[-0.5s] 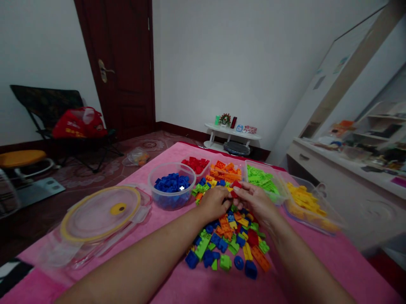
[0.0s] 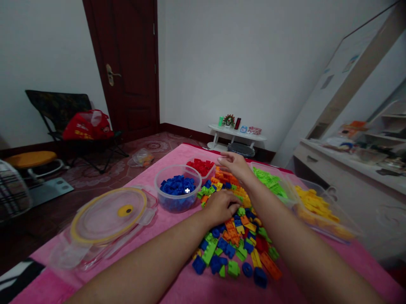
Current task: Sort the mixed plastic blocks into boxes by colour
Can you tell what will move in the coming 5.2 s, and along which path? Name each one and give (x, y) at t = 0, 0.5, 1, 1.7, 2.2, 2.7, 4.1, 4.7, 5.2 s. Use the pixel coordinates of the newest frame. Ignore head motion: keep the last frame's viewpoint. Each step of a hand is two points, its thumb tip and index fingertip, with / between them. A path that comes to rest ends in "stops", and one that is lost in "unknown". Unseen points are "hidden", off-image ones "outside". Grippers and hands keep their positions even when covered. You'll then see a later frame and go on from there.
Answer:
small blue plastic block: hidden hidden hidden (244, 193) (241, 191) (215, 168) hidden hidden hidden
blue plastic block: hidden hidden hidden hidden hidden hidden hidden (233, 205) (233, 194)
left hand: (238, 206)/(243, 207) (234, 198)/(239, 197) (232, 214)/(238, 207) (238, 195)/(237, 192) (242, 185)/(242, 187) (221, 157)/(224, 165) (227, 206)/(231, 199) (226, 201)/(230, 192) (237, 181)/(242, 193)
right hand: (218, 159)/(218, 155) (257, 205)/(253, 204) (250, 216)/(242, 208) (245, 195)/(242, 190) (244, 189)/(240, 190) (254, 183)/(250, 181) (239, 209)/(233, 198) (233, 209)/(230, 202) (237, 192)/(237, 182)

